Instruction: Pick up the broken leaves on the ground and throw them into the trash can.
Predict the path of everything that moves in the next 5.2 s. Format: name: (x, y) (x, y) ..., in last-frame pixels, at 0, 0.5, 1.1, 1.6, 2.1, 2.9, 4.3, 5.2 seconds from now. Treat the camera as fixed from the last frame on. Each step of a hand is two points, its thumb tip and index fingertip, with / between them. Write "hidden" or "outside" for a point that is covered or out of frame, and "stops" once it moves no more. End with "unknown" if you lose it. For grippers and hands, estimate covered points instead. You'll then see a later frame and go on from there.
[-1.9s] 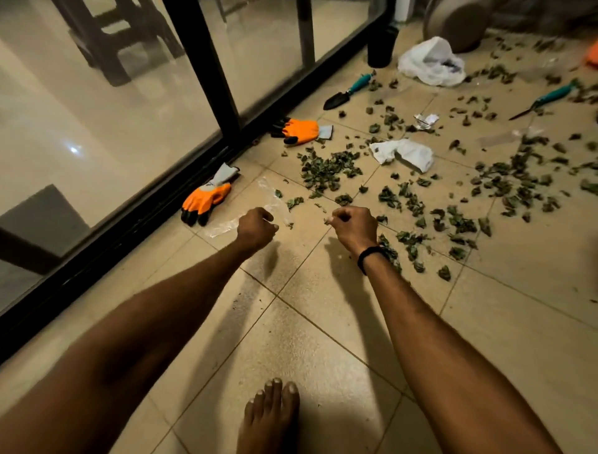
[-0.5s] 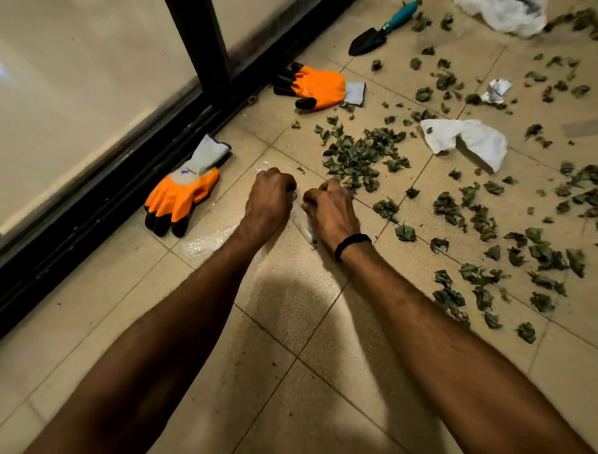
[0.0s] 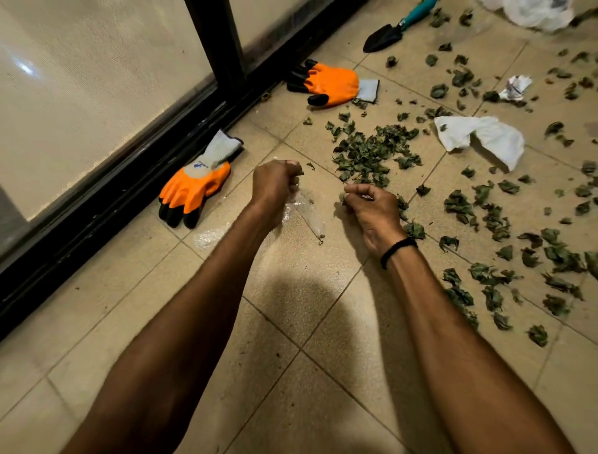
handful of dry green leaves: (363, 198) (361, 212) (330, 223) (345, 228) (354, 225) (370, 219) (428, 244) (411, 228)
left hand: (293, 168)/(300, 170) (314, 200)/(307, 200) (305, 195)/(297, 190) (305, 194)/(304, 198) (317, 160)/(302, 153) (282, 180)/(289, 173) (337, 217)/(347, 230) (360, 216)/(371, 211)
right hand: (346, 197)/(347, 190) (352, 200)/(356, 200) (325, 228)/(325, 218) (337, 228)/(331, 228) (364, 227)/(360, 226) (361, 218)/(353, 220) (423, 226)/(422, 229) (417, 230)/(415, 225)

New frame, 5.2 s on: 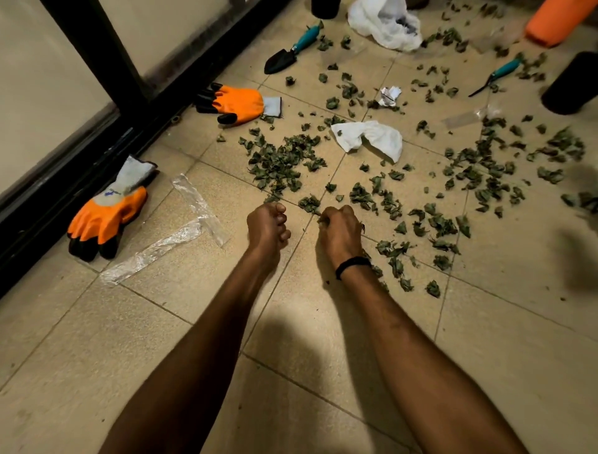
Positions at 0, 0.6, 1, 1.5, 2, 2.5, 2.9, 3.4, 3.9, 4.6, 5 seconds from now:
handful of dry green leaves: (324, 221) (364, 227) (372, 230) (384, 235) (398, 241) (383, 276) (401, 282) (390, 279) (444, 287) (411, 280) (428, 271)
handful of dry green leaves: hidden hidden (294, 234) (297, 244) (301, 255) (340, 269) (365, 270) (363, 277) (352, 283) (354, 277) hidden
left hand: (276, 217)/(284, 211) (303, 195)/(302, 205) (291, 231)/(298, 221) (317, 229)/(305, 228) (303, 237)/(301, 247) (342, 238)/(341, 265) (367, 274)/(361, 268) (380, 268)/(377, 279) (350, 270)/(354, 279) (358, 273)/(348, 271) (356, 276)/(346, 289)
right hand: (329, 222)/(327, 218) (365, 218)/(360, 211) (350, 225)/(357, 225) (367, 232)/(375, 242) (397, 225)/(393, 227) (369, 272)/(373, 279) (401, 274)/(396, 267) (380, 274)/(380, 269) (448, 261)/(443, 276) (405, 278)/(414, 275) (421, 267)/(422, 262)

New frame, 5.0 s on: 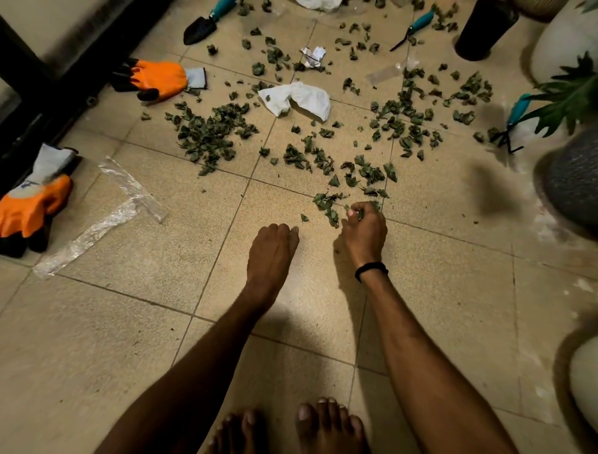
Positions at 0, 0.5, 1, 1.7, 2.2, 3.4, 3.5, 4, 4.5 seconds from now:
handful of dry green leaves: (358, 214) (357, 215) (372, 205) (357, 208) (338, 196) (384, 189) (380, 189) (362, 204) (351, 211)
handful of dry green leaves: hidden hidden hidden (318, 205) hidden hidden hidden (312, 183) (299, 202)
left hand: (293, 229)/(287, 244) (288, 212)/(293, 207) (282, 204)/(286, 214) (319, 202)/(316, 196) (284, 202)/(298, 202) (319, 190)/(317, 200) (330, 188)/(322, 192) (321, 178)/(319, 188) (293, 195)/(304, 197)
right hand: (351, 212)/(352, 207) (353, 219)/(353, 211) (367, 203)/(374, 202) (349, 202)/(349, 205) (332, 195)/(336, 194) (377, 190)/(380, 185) (373, 188)/(380, 185) (347, 209)/(352, 204) (346, 211)/(349, 213)

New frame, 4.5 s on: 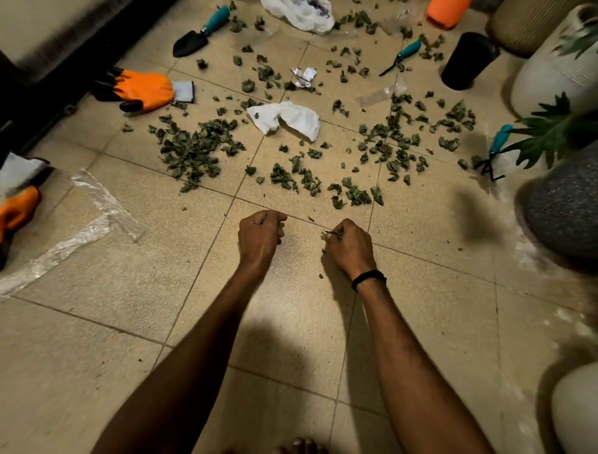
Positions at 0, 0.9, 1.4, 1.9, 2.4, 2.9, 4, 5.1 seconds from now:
handful of dry green leaves: (336, 234) (333, 204) (352, 232) (293, 239) outside hidden hidden hidden
handful of dry green leaves: (284, 224) (259, 258) hidden hidden hidden hidden hidden hidden
left hand: (277, 217)/(289, 219) (272, 255)/(253, 261) (254, 232)/(254, 251) (211, 222)/(210, 252) outside unknown
right hand: (332, 235)/(335, 236) (331, 210)/(325, 209) (338, 233)/(342, 234) (281, 230)/(283, 228) outside unknown

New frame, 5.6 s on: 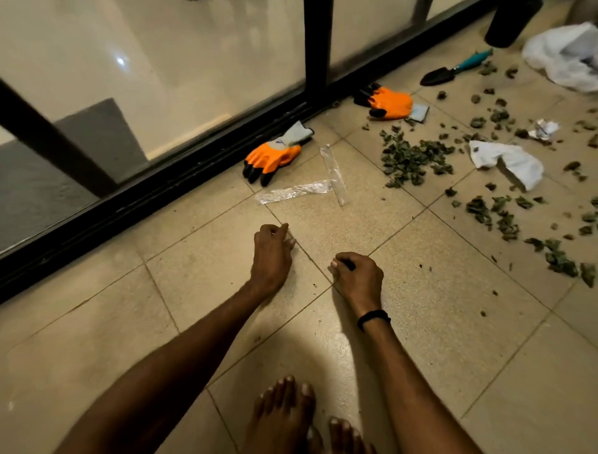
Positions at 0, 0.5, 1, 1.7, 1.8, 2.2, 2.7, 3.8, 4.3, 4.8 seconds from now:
left hand: (289, 243)/(284, 227) (364, 272)/(356, 246) (448, 271)/(438, 248) (467, 223)/(459, 209) (453, 223)/(448, 218) (471, 283)/(460, 277) (467, 255)/(459, 224) (528, 246)/(516, 239) (526, 232)/(520, 221) (541, 243)/(544, 228)
right hand: (337, 263)/(337, 259) (428, 274)/(431, 272) (513, 332)/(527, 322) (474, 312)/(517, 299) (474, 304)/(511, 296) (515, 293)/(519, 295) (522, 291)/(519, 295) outside outside outside

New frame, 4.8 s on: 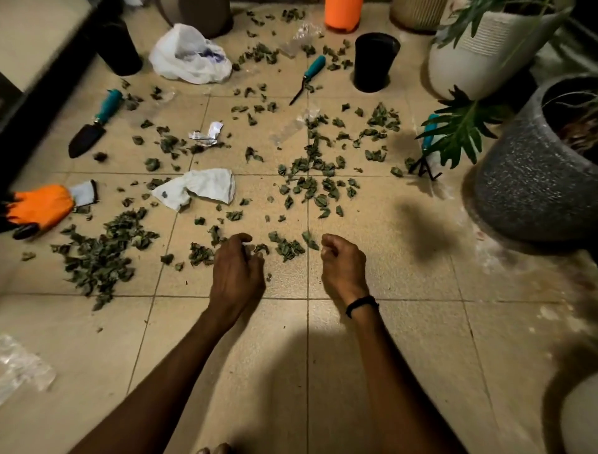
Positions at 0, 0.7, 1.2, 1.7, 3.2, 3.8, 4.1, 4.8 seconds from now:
small bunch of crumpled leaves: (287, 247) (289, 245) (265, 239) (284, 255) (232, 263) (224, 249) (219, 250) (209, 251)
few crumpled leaf bits: (310, 241) (361, 243) (340, 248) hidden (337, 254) (277, 244) (280, 247) (259, 238)
left hand: (256, 255)/(249, 239) (299, 253)/(285, 230) (266, 230)/(275, 229) (279, 232)/(287, 241) (217, 257)/(229, 255) (233, 245)/(215, 236) (234, 249)/(234, 253) (179, 251)/(182, 263)
right hand: (329, 248)/(326, 235) (355, 247)/(359, 231) (336, 246)/(328, 249) (347, 250)/(346, 244) (328, 243)/(327, 235) (266, 238)/(268, 241) (279, 241)/(272, 235) (241, 234)/(248, 235)

